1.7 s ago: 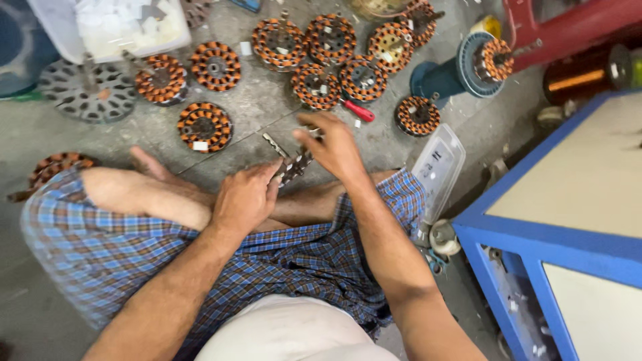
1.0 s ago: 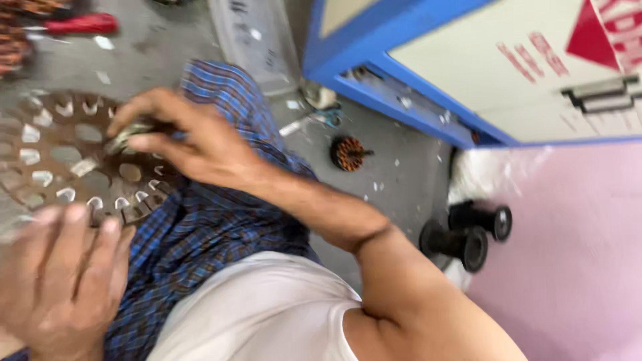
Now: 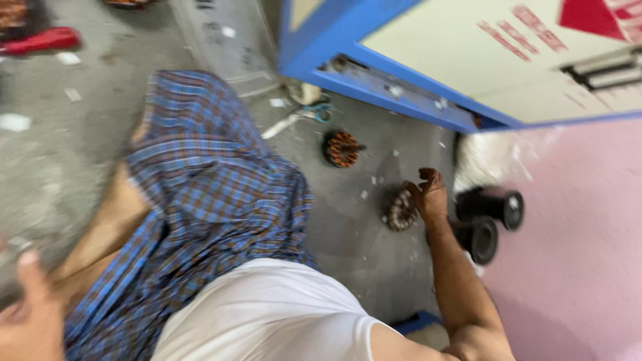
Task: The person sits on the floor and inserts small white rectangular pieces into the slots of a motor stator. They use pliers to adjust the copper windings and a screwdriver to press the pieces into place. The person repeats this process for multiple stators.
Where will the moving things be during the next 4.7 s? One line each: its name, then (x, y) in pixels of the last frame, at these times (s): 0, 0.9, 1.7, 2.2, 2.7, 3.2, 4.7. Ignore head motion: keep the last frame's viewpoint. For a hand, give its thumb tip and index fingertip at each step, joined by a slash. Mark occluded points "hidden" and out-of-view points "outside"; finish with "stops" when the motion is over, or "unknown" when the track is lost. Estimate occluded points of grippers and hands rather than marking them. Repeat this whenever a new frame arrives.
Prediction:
small copper-wound stator: (342, 148) (342, 140) hidden hidden outside stops
left hand: (42, 251)/(20, 241) (33, 234)/(6, 215) (45, 195)/(31, 184) (39, 195)/(27, 183) (43, 188)/(35, 177) (30, 203)/(25, 197) outside
right hand: (406, 184)/(422, 172) (359, 129)/(363, 123) unknown

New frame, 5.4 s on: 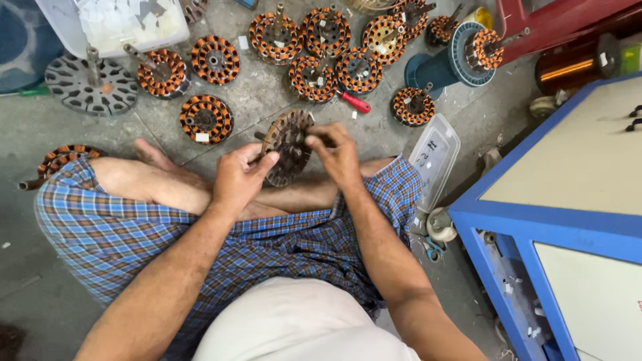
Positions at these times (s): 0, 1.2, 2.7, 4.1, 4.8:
left hand: (277, 156)/(274, 151) (275, 150)/(268, 134) (277, 162)/(287, 149) (275, 165)/(275, 161) (285, 158)/(285, 150)
right hand: (306, 141)/(310, 128) (315, 137)/(318, 120) (319, 169)/(312, 158) (309, 188)/(307, 178) (337, 134)/(338, 122)

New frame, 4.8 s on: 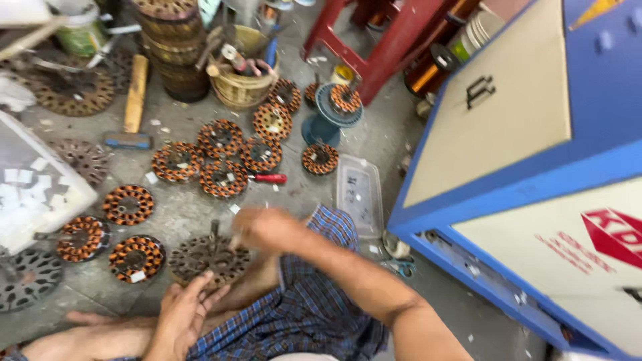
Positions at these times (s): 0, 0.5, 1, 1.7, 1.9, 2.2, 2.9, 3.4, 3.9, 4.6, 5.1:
bare slotted stator core with shaft: (211, 261) (136, 196) (82, 203) (64, 220) (56, 224) (48, 227) (55, 228) (42, 238) (45, 246) stops
pink-handled pliers: hidden hidden hidden (208, 267) (201, 272) (194, 272) (205, 265) (192, 273) (188, 279) (181, 275) (187, 274)
left hand: (206, 275)/(205, 267) (153, 233)/(135, 206) (109, 241)/(78, 213) (116, 256)/(81, 232) (114, 258)/(77, 236) (110, 262)/(65, 240) (120, 258)/(83, 242) (113, 269)/(68, 251) (122, 270)/(85, 251) (127, 267)/(91, 248) (124, 265)/(99, 251)
right hand: (240, 236)/(238, 224) (267, 77)/(277, 67) (276, 67)/(285, 81) (221, 294)/(211, 281) (210, 299)/(202, 282) (201, 301)/(195, 283) (207, 296)/(210, 284) (204, 302)/(192, 295) (201, 312)/(190, 314) (194, 313)/(191, 325) (189, 311)/(180, 300)

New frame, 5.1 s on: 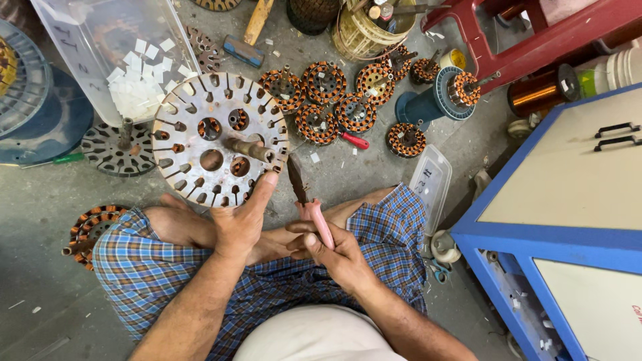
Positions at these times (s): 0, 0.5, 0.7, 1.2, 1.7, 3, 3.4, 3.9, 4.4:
bare slotted stator core with shaft: (221, 139) (225, 140) (225, 141) (228, 138) (242, 140) (255, 152) (264, 159) (276, 172) (291, 183)
pink-handled pliers: (308, 206) (310, 204) (311, 204) (318, 209) (327, 208) (327, 225) (332, 229) (340, 232) (333, 252)
left hand: (272, 180)/(257, 161) (274, 182)/(262, 169) (276, 182)/(262, 168) (273, 182)/(260, 165) (280, 188)/(265, 165) (269, 183)/(254, 155) (276, 187)/(263, 161) (274, 186)/(271, 168) (290, 187)/(287, 184)
right hand: (308, 239)/(295, 226) (308, 237)/(301, 215) (301, 237)/(297, 225) (319, 242)/(310, 214) (330, 238)/(324, 215) (334, 256)/(321, 229) (338, 260)/(325, 237) (352, 259)/(334, 243) (346, 281)/(328, 273)

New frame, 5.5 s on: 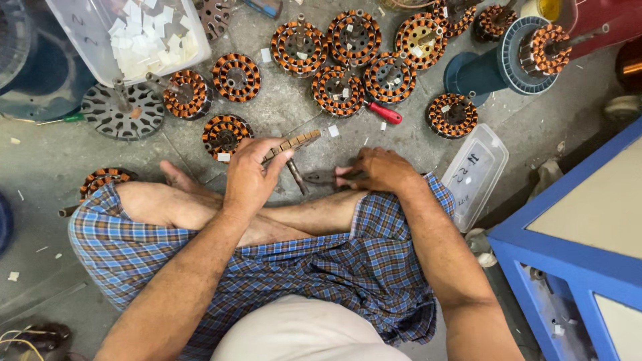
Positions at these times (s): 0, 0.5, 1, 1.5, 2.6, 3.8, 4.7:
bare slotted stator core with shaft: (286, 148) (303, 178) (282, 263) (279, 272) (291, 273) stops
red-handled screwdriver: (375, 108) (373, 108) (369, 110) (396, 154) (395, 302) (385, 303) (386, 307)
left hand: (292, 154)/(283, 144) (292, 160)/(294, 156) (285, 228)/(292, 230) (282, 232)/(288, 234) (292, 232)/(300, 225) (295, 238)/(296, 228) (297, 235)/(292, 236)
right hand: (355, 186)/(352, 171) (366, 136)/(379, 114) (375, 120)/(384, 106) (402, 166)/(404, 151) (396, 297)/(393, 294) (384, 299)/(382, 297) (381, 302)/(384, 300)

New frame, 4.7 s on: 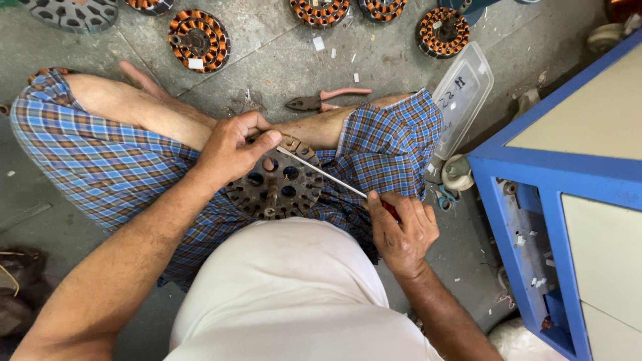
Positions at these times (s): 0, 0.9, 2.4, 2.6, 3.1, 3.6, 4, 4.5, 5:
bare slotted stator core with shaft: (273, 178) (264, 172) (234, 58) (242, 55) (253, 61) (242, 74) (243, 70) (264, 70) (266, 76)
red-handled screwdriver: (373, 200) (371, 179) (339, 142) (335, 125) (349, 121) (381, 110) (391, 71) (383, 72) (383, 72)
left hand: (279, 136)/(273, 139) (264, 157)/(264, 150) (238, 71)/(220, 29) (244, 69)/(231, 28) (255, 72)/(249, 47) (237, 53)/(229, 36) (230, 46)/(227, 20) (250, 50)/(254, 26) (242, 70)/(235, 49)
right hand: (367, 199)/(370, 196) (371, 189)/(381, 178) (347, 155)/(344, 136) (344, 147)/(340, 126) (355, 139)/(359, 121) (375, 123)/(384, 105) (398, 81)/(395, 76) (291, 110)/(301, 82) (294, 62)/(291, 44)

